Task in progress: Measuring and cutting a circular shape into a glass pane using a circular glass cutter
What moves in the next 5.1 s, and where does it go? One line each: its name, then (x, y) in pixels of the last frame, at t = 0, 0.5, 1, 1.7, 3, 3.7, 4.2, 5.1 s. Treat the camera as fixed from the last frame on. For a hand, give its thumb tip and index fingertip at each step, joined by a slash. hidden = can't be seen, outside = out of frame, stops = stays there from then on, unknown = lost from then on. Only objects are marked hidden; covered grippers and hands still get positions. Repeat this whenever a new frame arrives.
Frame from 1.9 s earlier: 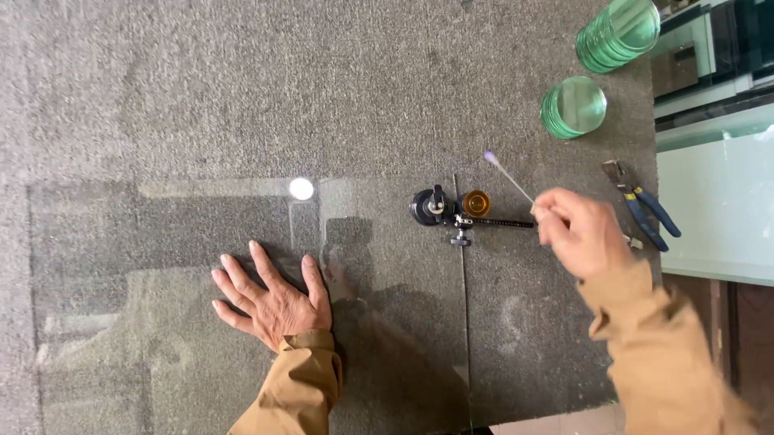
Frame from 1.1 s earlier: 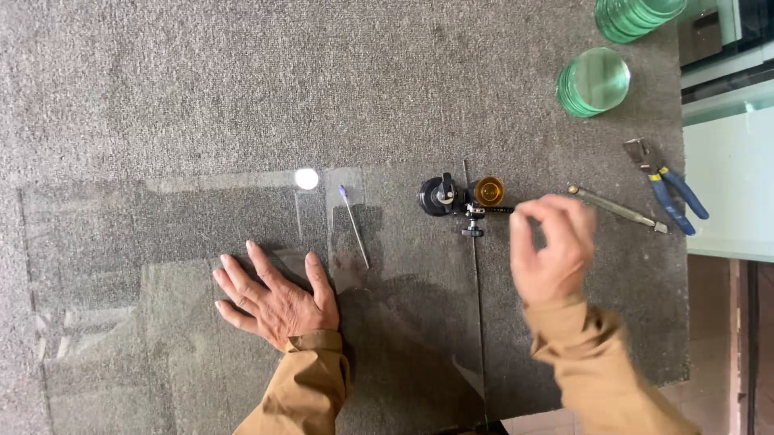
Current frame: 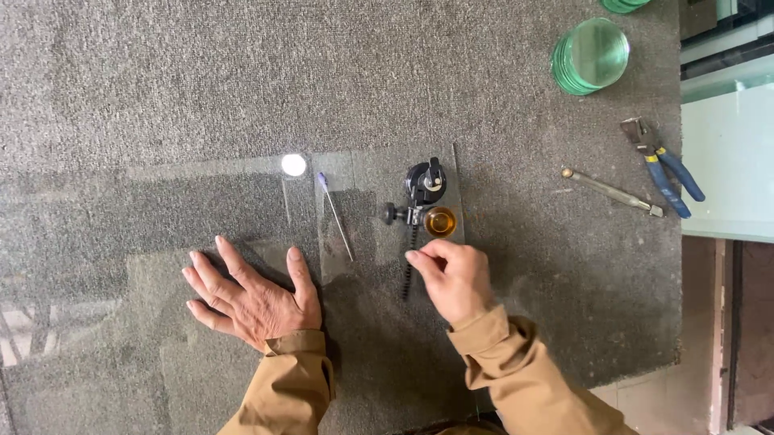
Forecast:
purple-tipped cotton swab: (336, 216) (336, 216) (282, 203) (249, 199) (255, 207) (254, 215) stops
black circular glass cutter with amber knob: (420, 210) (403, 210) (397, 240) (431, 148) (454, 186) (454, 200) (705, 305) (242, 342)
pen-style glass cutter with brass end: (612, 192) (612, 192) (612, 192) (612, 192) (612, 192) (612, 192) (596, 193) (567, 195)
left hand: (298, 250)/(219, 237) (355, 272)/(333, 232) (298, 253)/(265, 228) (275, 252)/(244, 228) (297, 251)/(266, 227) (444, 217)/(436, 154) (709, 343)/(709, 295) (255, 363)/(235, 357)
right hand: (412, 252)/(417, 263) (401, 237)/(403, 214) (395, 256)/(374, 224) (405, 110)/(433, 62) (486, 205)/(532, 187) (433, 189)/(441, 171) (691, 313)/(727, 313) (590, 220)/(590, 213)

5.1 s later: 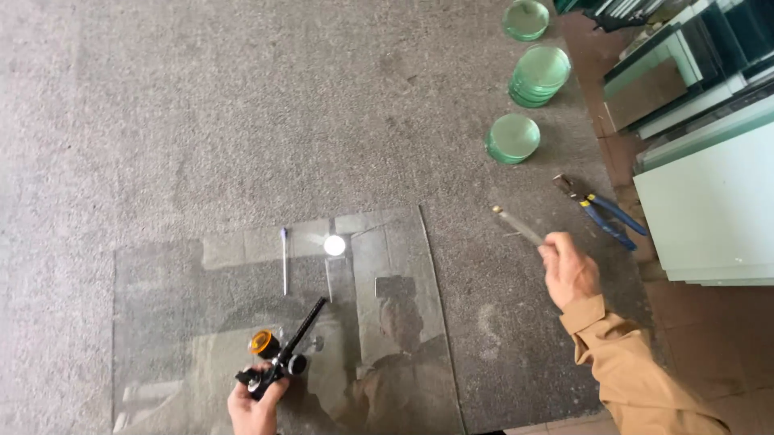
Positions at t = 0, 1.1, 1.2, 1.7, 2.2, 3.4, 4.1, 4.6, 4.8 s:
black circular glass cutter with amber knob: (276, 362) (256, 337) (254, 334) (259, 330) (256, 330) (435, 299) (433, 296) (431, 302) (432, 302)
pen-style glass cutter with brass end: (527, 232) (511, 239) (532, 243) (540, 252) stops
left hand: (284, 379)/(270, 373) (252, 357)/(228, 353) (240, 363)/(205, 363) (245, 291)/(212, 290) (253, 344)/(250, 350) (423, 311)/(414, 283) (420, 285)/(403, 267) (426, 290)/(402, 266) (426, 294)/(401, 268)
right hand: (544, 248)/(546, 244) (520, 261)/(526, 254) (540, 264)/(546, 259) (542, 269)/(556, 261) (455, 270)/(457, 258) (479, 296)/(482, 292) (500, 278)/(497, 283) stops

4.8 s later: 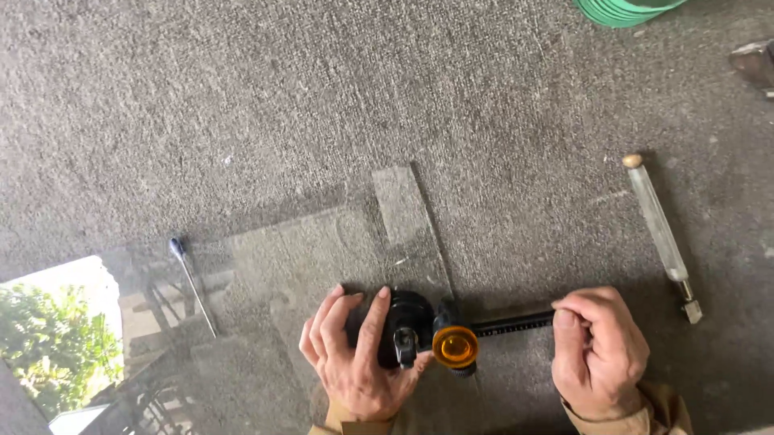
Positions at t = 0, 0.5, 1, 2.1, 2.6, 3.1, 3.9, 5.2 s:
black circular glass cutter with amber knob: (445, 337) (450, 333) (448, 334) (450, 332) (402, 304) (444, 310) (427, 348) (440, 325)
left hand: (431, 354)/(384, 295) (431, 357)/(400, 308) (432, 356)/(390, 305) (414, 342)/(391, 297) (409, 349)/(378, 301) (410, 354)/(382, 299) (419, 346)/(383, 306) outside
right hand: (568, 308)/(558, 308) (570, 312)/(559, 308) (573, 317)/(563, 313) (577, 298)/(564, 298) (372, 165)/(375, 173) (550, 248)/(548, 254) (416, 398)/(420, 371) (587, 420)/(586, 419)

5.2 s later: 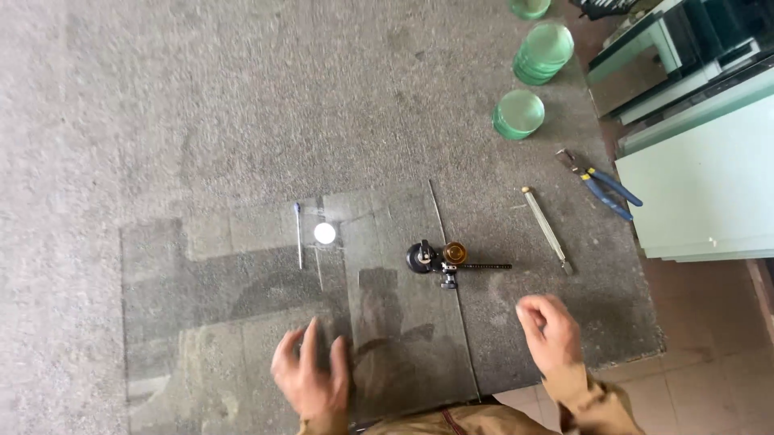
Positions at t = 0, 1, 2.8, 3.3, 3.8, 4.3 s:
purple-tipped cotton swab: (299, 236) (278, 244) (665, 315) (609, 305) (640, 289) (674, 272)
black circular glass cutter with amber knob: (446, 260) (446, 260) (446, 260) (446, 260) (446, 260) (431, 264)
left hand: (338, 339)/(311, 321) (282, 271)/(280, 267) unknown
right hand: (521, 311)/(521, 312) (472, 373)/(472, 374) (687, 344)/(682, 341) (624, 322)/(620, 316) (578, 312)/(573, 314) (691, 299)/(685, 297)

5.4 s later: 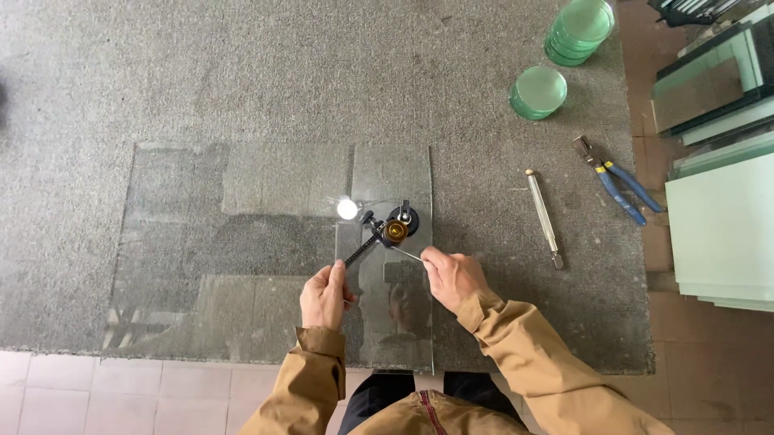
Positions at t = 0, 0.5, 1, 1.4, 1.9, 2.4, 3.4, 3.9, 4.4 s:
purple-tipped cotton swab: (406, 254) (453, 256) (408, 201) (454, 220) (428, 160) stops
black circular glass cutter with amber knob: (388, 231) (388, 230) (388, 231) (382, 234) (393, 240) (413, 231) (429, 224) (391, 236) (364, 258)
left hand: (341, 261)/(347, 288) (340, 267)/(349, 288) (338, 268)/(351, 281) (337, 271)/(347, 282) (381, 296)/(394, 312) (461, 290)/(460, 290) (283, 240)/(246, 222) (279, 241)/(243, 225) (278, 242)/(237, 226)
right hand: (427, 263)/(425, 262) (478, 275)/(474, 276) (437, 194)/(435, 195) (485, 228)/(483, 232) (454, 183)/(457, 185) (462, 254)/(465, 270) (470, 232)/(478, 236) (385, 279)/(393, 282) (380, 264)/(349, 231)

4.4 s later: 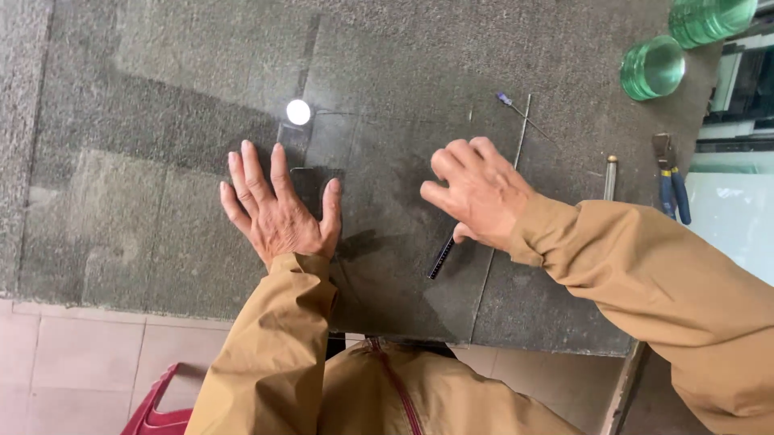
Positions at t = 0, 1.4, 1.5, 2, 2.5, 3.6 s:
black circular glass cutter with amber knob: (455, 230) (508, 188) (507, 190) (515, 196) (489, 196) (408, 270)
pen-style glass cutter with brass end: (610, 184) (610, 184) (610, 184) (610, 184) (610, 184) (523, 219)
left hand: (336, 183)/(278, 145) (342, 180)/(283, 140) (344, 180)/(284, 140) (370, 190)/(322, 139) (478, 209)/(486, 162) (404, 292)/(397, 270)
right hand: (459, 236)/(444, 191) (534, 191)/(581, 191) (532, 196)/(579, 197) (553, 182)/(581, 172) (467, 180)/(482, 171) (541, 241)/(545, 242)

